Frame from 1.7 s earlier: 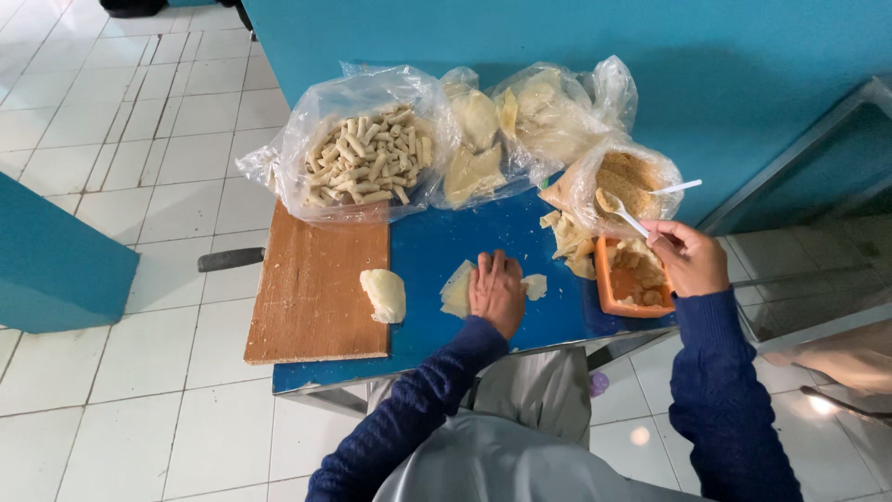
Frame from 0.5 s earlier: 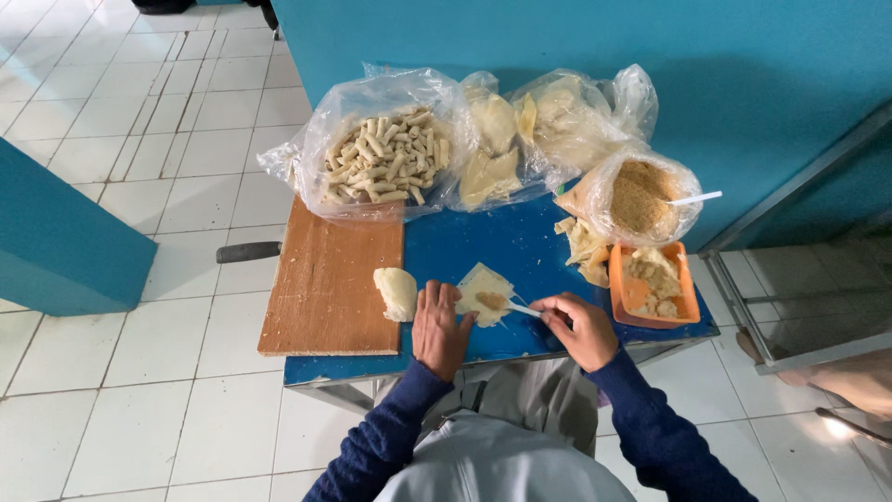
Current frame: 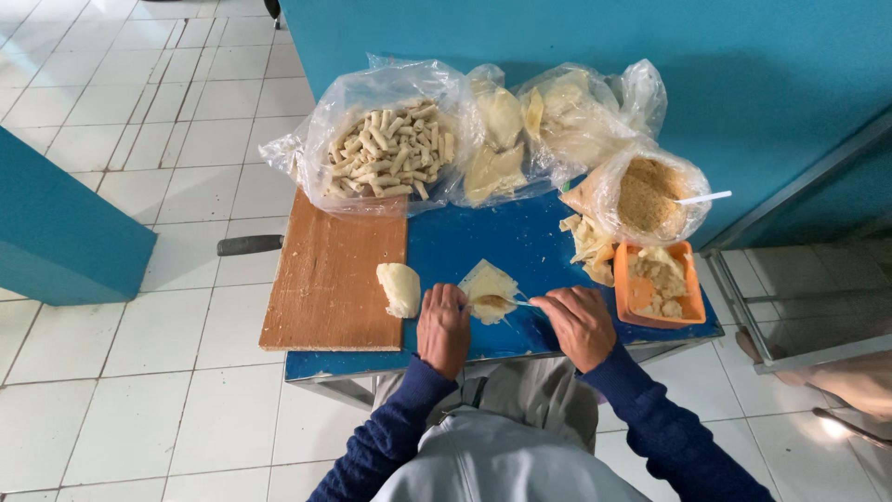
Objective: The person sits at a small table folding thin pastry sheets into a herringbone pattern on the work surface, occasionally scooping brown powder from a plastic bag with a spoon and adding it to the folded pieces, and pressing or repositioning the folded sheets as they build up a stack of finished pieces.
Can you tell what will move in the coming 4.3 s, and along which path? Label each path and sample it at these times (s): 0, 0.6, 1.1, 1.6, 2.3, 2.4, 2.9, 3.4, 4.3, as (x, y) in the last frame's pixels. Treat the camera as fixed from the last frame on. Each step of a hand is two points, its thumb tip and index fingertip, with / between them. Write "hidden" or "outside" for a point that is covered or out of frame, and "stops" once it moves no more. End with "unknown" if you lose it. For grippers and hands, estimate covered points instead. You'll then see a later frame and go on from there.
white plastic spoon: (507, 300) (571, 250) (642, 210) stops
left hand: (465, 309)/(459, 302) (473, 305)/(470, 297) (481, 319)/(477, 297) (487, 327)/(482, 298) (487, 329)/(483, 305) (483, 314)/(484, 310) (478, 304)/(481, 302) stops
right hand: (548, 309)/(534, 298) (610, 279)/(604, 263) (535, 305)/(533, 295) (522, 304)/(525, 301) (509, 305)/(508, 299) (507, 304)/(509, 299) (497, 320)/(499, 303) (497, 296)/(498, 292) (493, 307)/(496, 295)

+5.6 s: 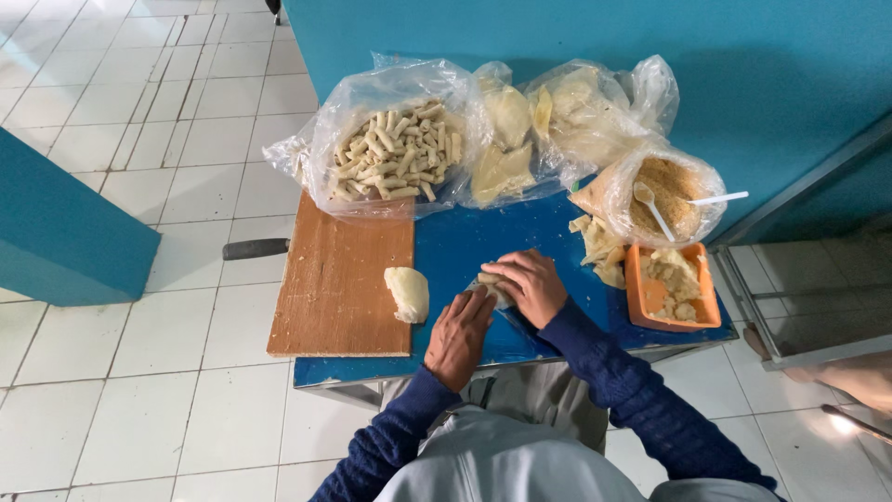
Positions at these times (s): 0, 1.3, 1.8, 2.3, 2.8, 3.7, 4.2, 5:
white plastic spoon: (652, 209) (651, 207) (656, 213) (660, 218) (661, 214) (510, 289) (640, 222) (668, 200)
left hand: (488, 322)/(493, 295) (489, 322)/(497, 298) (487, 322)/(496, 299) (486, 322)/(494, 299) (480, 318)/(488, 302) (470, 298)/(465, 293) (477, 295)/(473, 294) (473, 298)/(472, 285)
right hand: (501, 284)/(486, 267) (665, 229)/(677, 224) (650, 207)/(662, 207) (669, 220)/(676, 224) (674, 216)/(682, 214) (526, 288)/(523, 283) (651, 232)/(653, 234) (526, 291)/(531, 292)

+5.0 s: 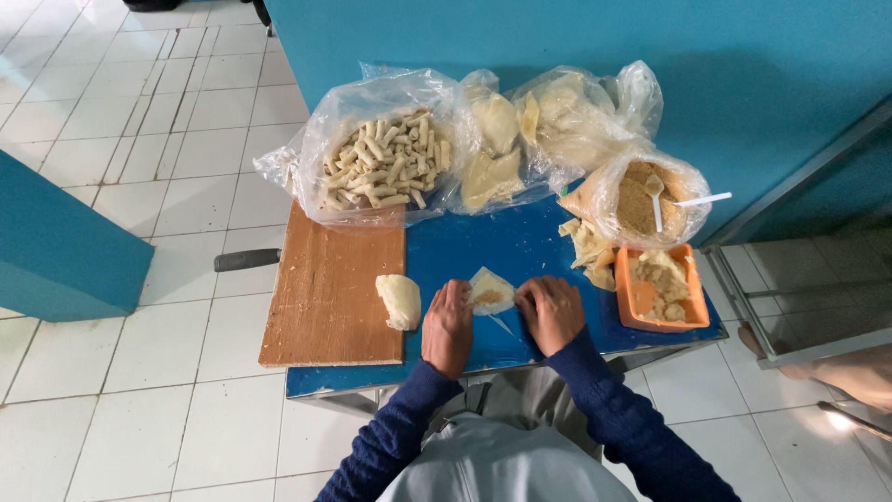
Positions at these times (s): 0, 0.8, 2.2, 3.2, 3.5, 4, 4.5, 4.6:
thin pastry sheet: (489, 291) (490, 289) (488, 282) (484, 283) (483, 282) (481, 275) (459, 182) hidden
left hand: (467, 304)/(466, 290) (490, 320)/(483, 293) (483, 296)/(482, 294) (477, 302)/(478, 282) (473, 311)/(476, 293) (471, 324)/(482, 297) stops
right hand: (519, 296)/(525, 296) (507, 300)/(510, 296) (491, 297)/(497, 289) (496, 292)/(493, 288) (504, 294)/(485, 275) (491, 279)/(477, 259) (471, 180)/(462, 167) (496, 153)/(483, 142)

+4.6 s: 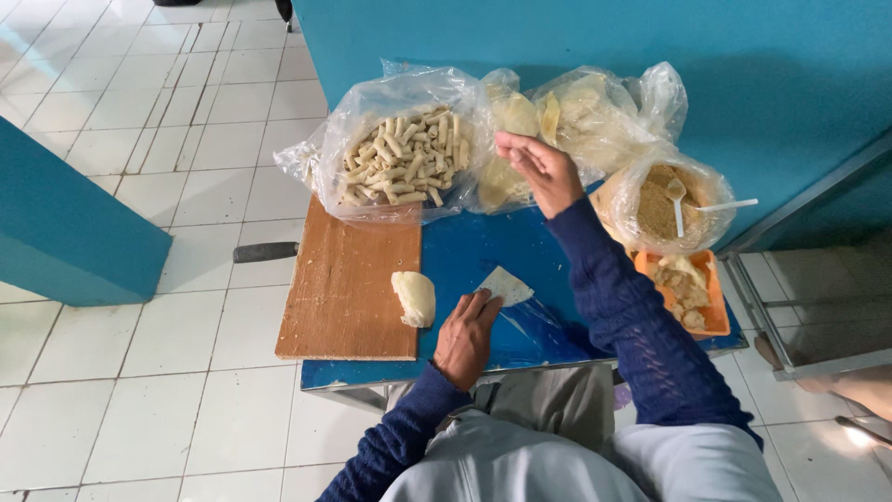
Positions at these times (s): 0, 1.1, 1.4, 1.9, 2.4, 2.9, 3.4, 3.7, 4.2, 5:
white plastic spoon: (677, 206) (677, 206) (673, 205) (673, 203) (663, 233) (677, 227) (529, 304) (520, 309) (607, 260) (669, 209)
thin pastry sheet: (506, 289) (532, 282) (517, 305) (510, 306) (502, 309) stops
left hand: (483, 322)/(497, 298) (528, 286)/(520, 285) (498, 301)/(491, 300) (487, 307)/(480, 301) (477, 312)/(473, 302) (474, 314)/(471, 301) (474, 318)/(469, 302) (478, 314)/(473, 299) (488, 321)/(483, 302) (493, 334)/(490, 306)
right hand: (514, 153)/(501, 142) (719, 213)/(714, 216) (670, 236)/(688, 232) (700, 226)/(711, 224) (694, 253)/(691, 243) (717, 251)/(712, 241) (573, 311)/(567, 305) (567, 317)/(553, 304) (658, 289)/(656, 280) (528, 309)/(533, 307)

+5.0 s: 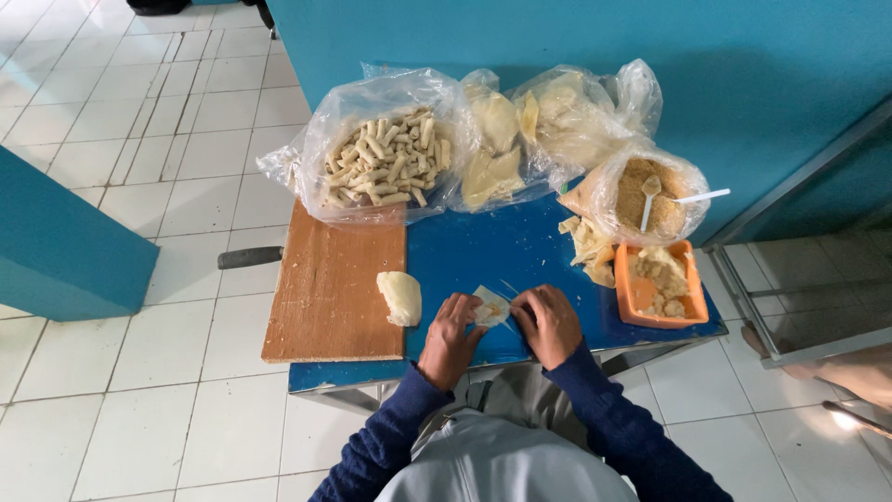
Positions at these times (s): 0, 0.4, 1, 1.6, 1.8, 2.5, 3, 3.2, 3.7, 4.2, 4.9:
stack of pastry sheets: (400, 298) (400, 298) (400, 298) (400, 298) (400, 298) (406, 299) (407, 299) (408, 300) (472, 279) (477, 284) (471, 287)
thin pastry sheet: (489, 307) (487, 306) (487, 301) (485, 299) (484, 296) (477, 288) (455, 231) hidden hidden hidden hidden
thin pastry sheet: hidden hidden hidden hidden hidden hidden hidden hidden hidden (487, 286) (502, 247)
left hand: (483, 332)/(479, 304) (488, 332)/(481, 303) (480, 303)/(480, 302) (484, 313)/(484, 308) (480, 303)/(478, 301) (415, 289)/(381, 277) (407, 284)/(383, 273) (405, 284)/(389, 277) (462, 287)/(461, 274) (476, 289)/(477, 279) (458, 284)/(464, 275)
right hand: (517, 306)/(521, 304) (511, 314)/(502, 304) (500, 301)/(497, 295) (493, 308)/(495, 300) (494, 302)/(492, 294) (497, 294)/(475, 271) (463, 234)/(461, 224) (453, 199)/(444, 179) (479, 285)/(484, 275) (497, 291)/(496, 284) (514, 262)/(498, 249)

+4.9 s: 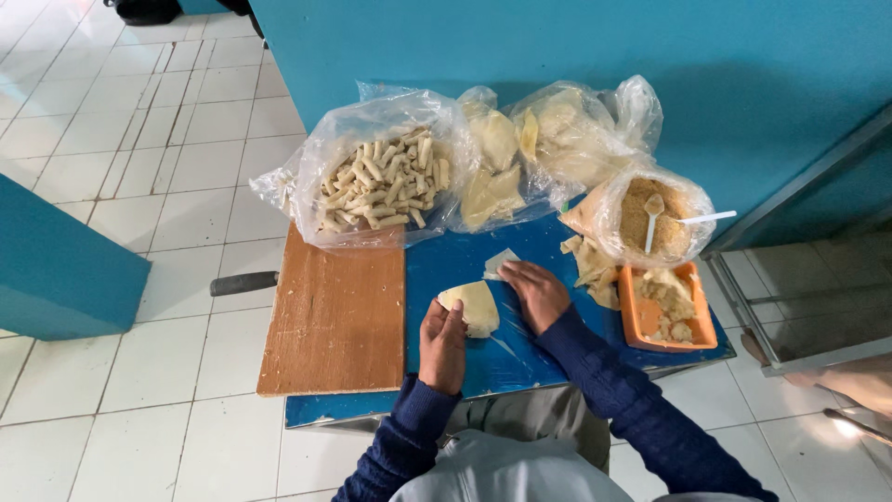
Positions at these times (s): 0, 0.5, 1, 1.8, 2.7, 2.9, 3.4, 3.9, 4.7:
thin pastry sheet: hidden hidden hidden hidden (523, 278) (501, 271) (506, 271) (506, 271) hidden
thin pastry sheet: hidden hidden hidden hidden hidden hidden hidden (481, 303) (508, 274)
left hand: (458, 303)/(463, 292) (470, 298)/(470, 296) (466, 307)/(475, 304) (455, 304)/(465, 296) (462, 305)/(467, 304) (460, 305)/(465, 303) (461, 307)/(470, 304) (474, 311)/(474, 305) (480, 318)/(477, 315)
right hand: (513, 277)/(498, 264) (483, 317)/(490, 304) (488, 315)/(493, 301) (509, 277)/(508, 272) (534, 264)/(534, 260) (518, 271)/(517, 267) (509, 297)/(506, 287) (488, 315)/(489, 311) (490, 323)/(492, 318)

